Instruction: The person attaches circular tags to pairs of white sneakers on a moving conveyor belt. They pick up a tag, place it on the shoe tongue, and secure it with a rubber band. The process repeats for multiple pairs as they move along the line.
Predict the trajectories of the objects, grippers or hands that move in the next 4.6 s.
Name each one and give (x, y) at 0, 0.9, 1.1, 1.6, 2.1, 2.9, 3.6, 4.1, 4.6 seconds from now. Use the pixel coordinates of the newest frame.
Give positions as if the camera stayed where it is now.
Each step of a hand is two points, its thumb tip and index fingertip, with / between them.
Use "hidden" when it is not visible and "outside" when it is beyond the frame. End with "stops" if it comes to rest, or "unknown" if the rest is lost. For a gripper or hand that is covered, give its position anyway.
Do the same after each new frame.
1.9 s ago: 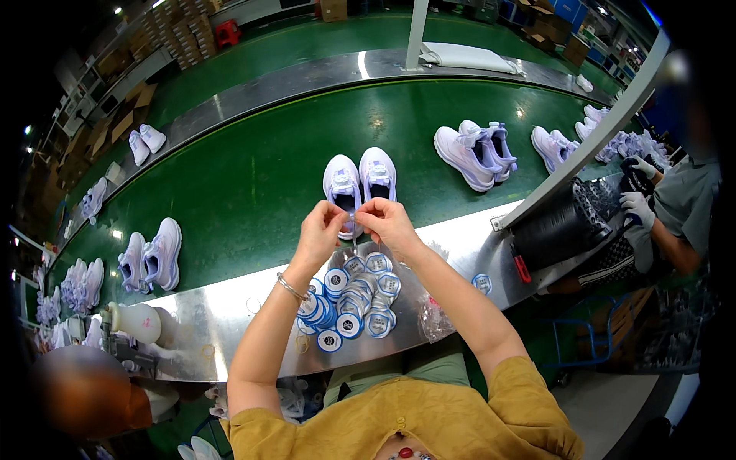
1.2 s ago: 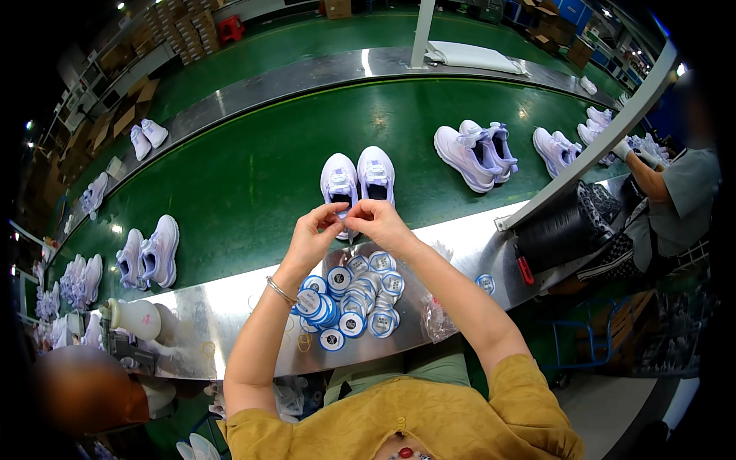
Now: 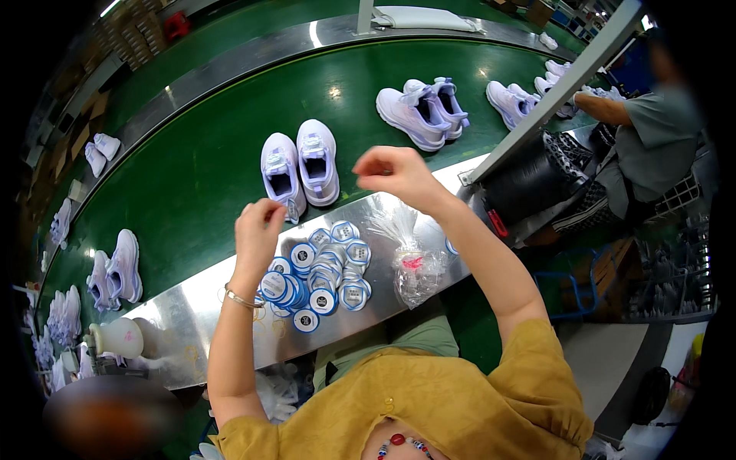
round blue-rimmed grey tag: hidden hidden hidden hidden hidden (376, 239) (386, 233) (393, 235) (404, 254)
thin clear plastic loop fastener: hidden hidden (403, 208) (425, 197) (438, 189) (459, 175) (409, 207) (410, 224) (420, 239)
left hand: (282, 210)/(279, 207) (421, 276)/(417, 251) stops
right hand: (362, 184)/(359, 174) (428, 231)/(426, 225) (409, 209)/(414, 208) (429, 190)/(430, 195) (445, 206)/(444, 198) (463, 173)/(454, 175) (417, 206)/(410, 213) (414, 228)/(413, 229) (426, 241)/(427, 243)

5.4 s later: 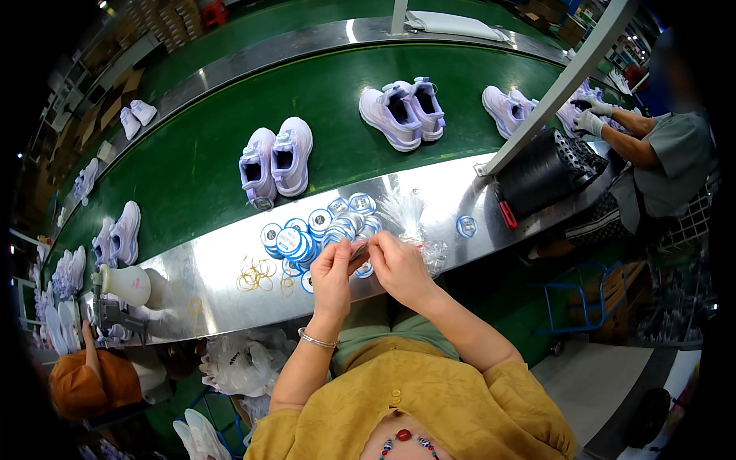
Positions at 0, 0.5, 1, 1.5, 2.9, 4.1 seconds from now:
round blue-rimmed grey tag: (359, 254) (364, 266) (353, 283) (369, 271) (368, 235) (387, 230)
round blue and white tag with black center: hidden (299, 236) (299, 236) (308, 235) (335, 232) (389, 224)
thin clear plastic loop fastener: (365, 244) (365, 260) (350, 275) (364, 264) (362, 230) (395, 223)
left hand: (347, 242)/(358, 244) (366, 266)/(364, 264) (348, 278)/(344, 271) (312, 235)/(300, 228) (334, 253)/(328, 246) (331, 225)/(323, 216)
right hand: (372, 247)/(375, 247) (374, 267)/(369, 262) (357, 285)/(355, 287) (366, 267)/(368, 269) (367, 232)/(366, 236) (395, 225)/(397, 227)

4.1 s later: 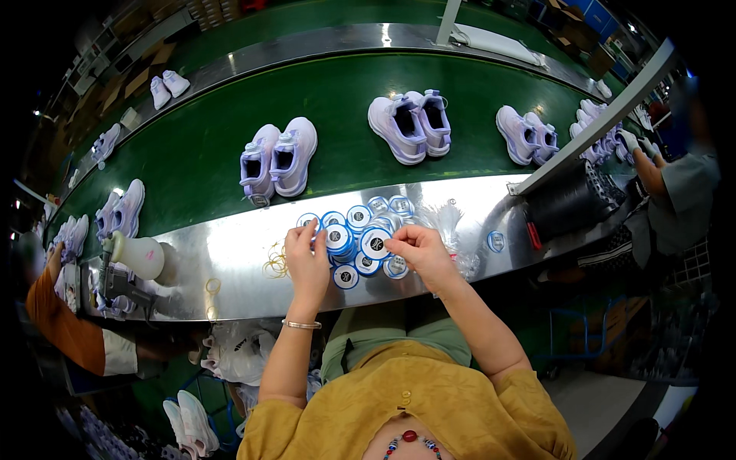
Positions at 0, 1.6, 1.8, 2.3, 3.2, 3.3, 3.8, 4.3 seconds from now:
white and lilac sneaker: (397, 130) (397, 130) (397, 130) (397, 130) (410, 137) stops
round blue-rimmed grey tag: (378, 246) (391, 260) (391, 258) (404, 260) (434, 192) (436, 186) (447, 160) (442, 159)
round blue and white tag with black center: (376, 244) (393, 262) (393, 259) (403, 260) (437, 189) (439, 184) (450, 159) (444, 158)
thin clear plastic loop fastener: (388, 240) (400, 246) (401, 234) (420, 248) (471, 206) (468, 190) (434, 167) (429, 166)
left hand: (324, 232)/(319, 222) (392, 247)/(397, 244) (390, 244)/(392, 240) (416, 250)/(416, 245) (420, 171)/(413, 158) (421, 173)/(413, 156) (409, 170)/(411, 173) (408, 171)/(409, 174)
right hand: (386, 242)/(389, 245) (404, 252)/(404, 249) (413, 243)/(405, 239) (424, 259)/(422, 253) (472, 213)/(471, 212) (471, 194)/(470, 192) (446, 178)/(444, 175) (440, 177)/(439, 174)

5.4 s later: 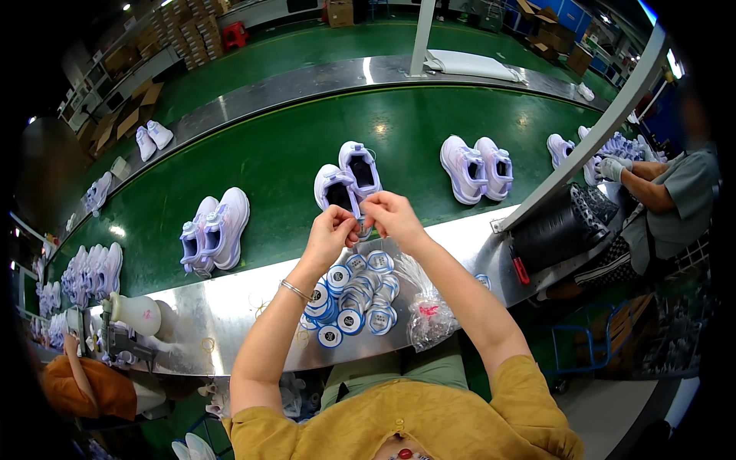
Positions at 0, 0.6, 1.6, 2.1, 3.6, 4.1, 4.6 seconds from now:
white and lilac sneaker: (336, 194) (328, 198) (328, 198) (328, 198) (307, 196) (301, 200) (287, 200)
round blue-rimmed grey tag: (363, 231) (356, 236) (346, 245) (344, 248) hidden hidden hidden
round blue and white tag with black center: (363, 231) (356, 236) (346, 245) (332, 245) (332, 245) (332, 245) hidden
thin clear plastic loop fastener: (358, 215) (348, 215) (337, 223) hidden hidden hidden hidden
left hand: (353, 219)/(354, 220) (342, 219)/(347, 212) (338, 228)/(335, 203) (315, 213)/(297, 196) (312, 209)/(319, 200) (308, 210)/(315, 203) (288, 216)/(285, 183)
right hand: (365, 205)/(362, 206) (354, 211)/(353, 213) (341, 225)/(340, 218) (355, 197)/(359, 191) (335, 192)/(329, 186) (338, 203)/(332, 198) (304, 197)/(297, 191)

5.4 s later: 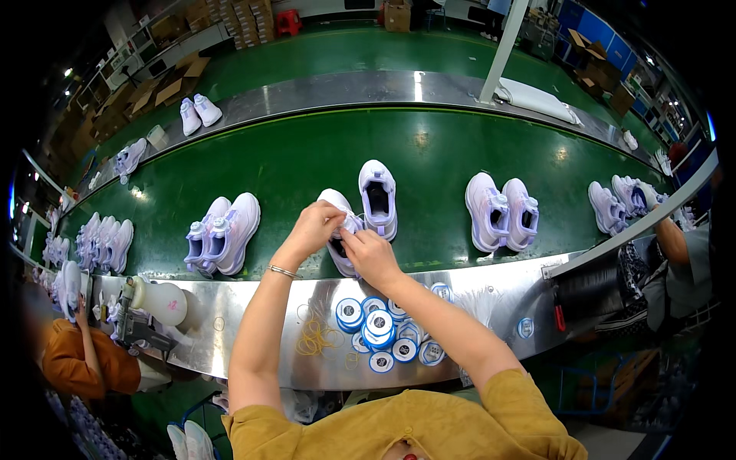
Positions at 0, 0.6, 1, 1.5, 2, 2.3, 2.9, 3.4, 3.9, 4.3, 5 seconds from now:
white and lilac sneaker: (343, 232) (343, 228) (342, 225) (338, 225) (337, 224) (327, 228) (319, 229) (317, 226) (317, 225) (316, 225) (310, 224)
left hand: (340, 221)/(341, 215) (343, 220)/(339, 210) (339, 219)/(335, 210) (341, 215)/(339, 208) (329, 209)/(328, 198) (323, 237)/(318, 211) (313, 242)/(311, 218) (311, 238)/(314, 221) (324, 216)/(319, 208) (320, 215)/(317, 209) (307, 208)/(303, 210)
right hand: (348, 244)/(343, 233) (341, 242)/(340, 234) (338, 242)/(337, 235) (332, 242)/(331, 238) (335, 241)/(334, 238) (315, 211)/(323, 206) (321, 221)/(327, 218) (323, 236)/(324, 230) (316, 236)/(328, 240) (317, 241)/(326, 240) (318, 240)/(321, 237)

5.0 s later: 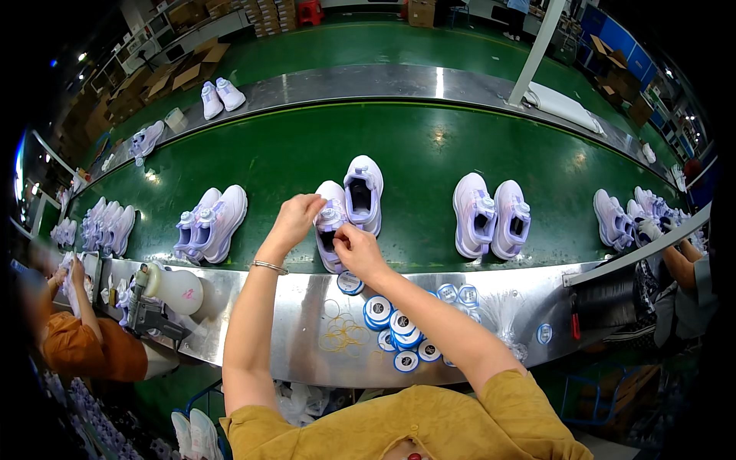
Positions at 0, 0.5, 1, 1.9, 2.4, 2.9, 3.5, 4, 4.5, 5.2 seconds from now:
white and lilac sneaker: (332, 224) (330, 222) (325, 220) (316, 216) (309, 214) (307, 214) (302, 214) (301, 215) (299, 215) (294, 216)
left hand: (327, 206)/(323, 208) (334, 222)/(326, 212) (328, 228)/(324, 211) (324, 231)/(315, 218) (325, 232)/(312, 222) (321, 238)/(315, 225) (318, 233)/(303, 224) (312, 231)/(305, 220) (311, 235)/(301, 224) (315, 238)/(313, 222)
right hand: (336, 239)/(339, 237) (335, 250)/(336, 247) (331, 251)/(333, 247) (319, 241)/(328, 235) (321, 244)/(331, 240) (319, 247)/(328, 241) (315, 245)/(323, 239) (309, 242)/(319, 237) (307, 247)/(318, 240) (318, 247)/(326, 241)

